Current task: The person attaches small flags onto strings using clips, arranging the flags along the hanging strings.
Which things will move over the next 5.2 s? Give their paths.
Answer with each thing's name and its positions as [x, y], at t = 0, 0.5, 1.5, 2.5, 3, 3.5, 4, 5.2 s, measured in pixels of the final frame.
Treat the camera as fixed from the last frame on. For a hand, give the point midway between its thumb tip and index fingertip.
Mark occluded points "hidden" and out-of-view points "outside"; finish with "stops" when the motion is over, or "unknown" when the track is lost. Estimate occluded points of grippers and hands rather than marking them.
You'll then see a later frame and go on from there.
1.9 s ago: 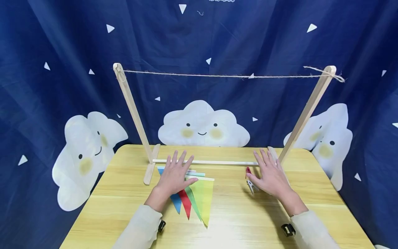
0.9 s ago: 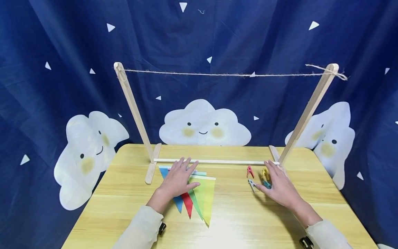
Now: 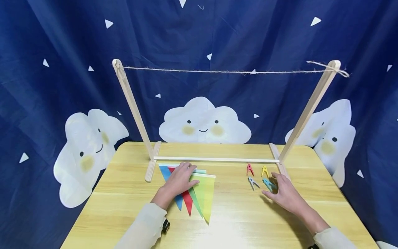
yellow triangular flag: [205, 193] [205, 193] [205, 193] [206, 192] [206, 191] [207, 190] [208, 186] [212, 176]
turquoise clothespin: [268, 184] [268, 184] [268, 184] [269, 183] [269, 183] [268, 183] [270, 184] [273, 164]
left hand: [197, 175] [197, 176] [197, 176] [196, 177] [197, 177] [198, 175] [198, 174] [202, 163]
right hand: [267, 183] [267, 187] [268, 189] [269, 190] [270, 190] [269, 190] [271, 189] [275, 167]

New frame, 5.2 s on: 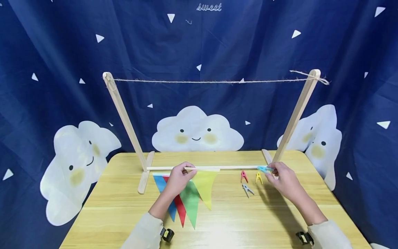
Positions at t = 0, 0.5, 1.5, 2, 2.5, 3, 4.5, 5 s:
yellow triangular flag: [205, 183] [206, 178] [215, 164] [217, 157] [226, 150] [232, 143] [256, 124] [265, 117]
turquoise clothespin: [265, 169] [266, 162] [268, 149] [271, 142] [274, 131] [277, 121] [296, 93] [300, 83]
left hand: [195, 171] [199, 166] [206, 153] [209, 146] [218, 139] [223, 132] [249, 110] [256, 102]
right hand: [267, 172] [267, 164] [271, 151] [274, 144] [278, 132] [282, 122] [301, 93] [305, 82]

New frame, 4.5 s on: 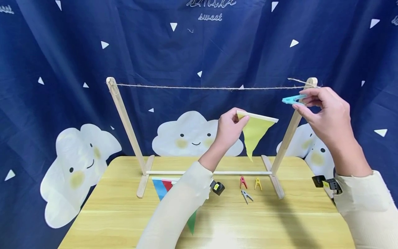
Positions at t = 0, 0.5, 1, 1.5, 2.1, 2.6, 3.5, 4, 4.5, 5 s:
yellow triangular flag: [255, 129] [263, 123] [268, 119] [271, 115] [280, 111] [283, 109] stops
turquoise clothespin: [294, 100] [297, 90] [300, 81] [299, 80] [299, 80] [296, 83] [294, 85] [293, 86] stops
left hand: [248, 115] [255, 108] [260, 103] [262, 99] [268, 97] [271, 95] stops
right hand: [299, 99] [302, 89] [307, 78] [306, 77] [306, 75] [303, 75] [299, 77] [298, 79] [296, 82] [293, 82]

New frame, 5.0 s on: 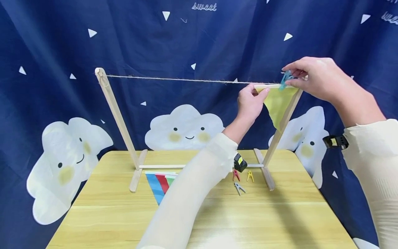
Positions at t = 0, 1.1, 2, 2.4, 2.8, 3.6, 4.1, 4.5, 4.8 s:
left hand: [267, 87] [264, 91] [249, 100] [242, 105] [231, 114] [204, 136] [193, 150] [185, 162] [181, 167]
right hand: [287, 76] [289, 73] [287, 93] [279, 109] [271, 123] [254, 149] [245, 163] [243, 174] [242, 181]

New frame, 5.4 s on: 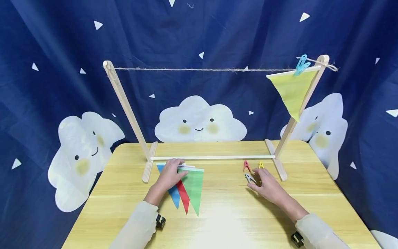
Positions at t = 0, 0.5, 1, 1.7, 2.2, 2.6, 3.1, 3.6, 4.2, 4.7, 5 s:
green triangular flag: [193, 186] [193, 186] [193, 186] [193, 185] [193, 185] [193, 185] [194, 185] [194, 183] [196, 182] [198, 175] [199, 172]
gray clothespin: [249, 178] [249, 178] [249, 178] [249, 178] [249, 177] [249, 178] [249, 178] [250, 178] [252, 170] [252, 161] [253, 155]
right hand: [250, 178] [249, 182] [249, 183] [250, 183] [250, 183] [251, 184] [251, 183] [251, 183] [253, 174] [254, 165] [256, 159]

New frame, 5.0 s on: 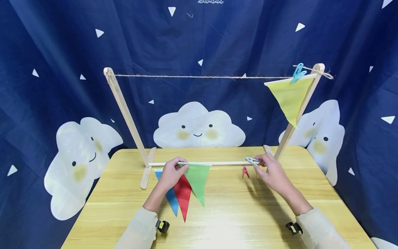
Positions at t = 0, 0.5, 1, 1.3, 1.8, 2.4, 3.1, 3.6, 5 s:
green triangular flag: [198, 178] [199, 172] [201, 165] [203, 161] [210, 155] [215, 145] [222, 140] [224, 134] [235, 113]
gray clothespin: [252, 160] [256, 151] [256, 144] [254, 138] [254, 129] [254, 118] [253, 108] [253, 100] [253, 73]
left hand: [187, 166] [188, 161] [190, 156] [191, 152] [197, 145] [204, 135] [210, 128] [213, 123] [222, 98]
right hand: [255, 164] [258, 154] [258, 146] [257, 141] [257, 131] [258, 120] [258, 109] [257, 99] [259, 70]

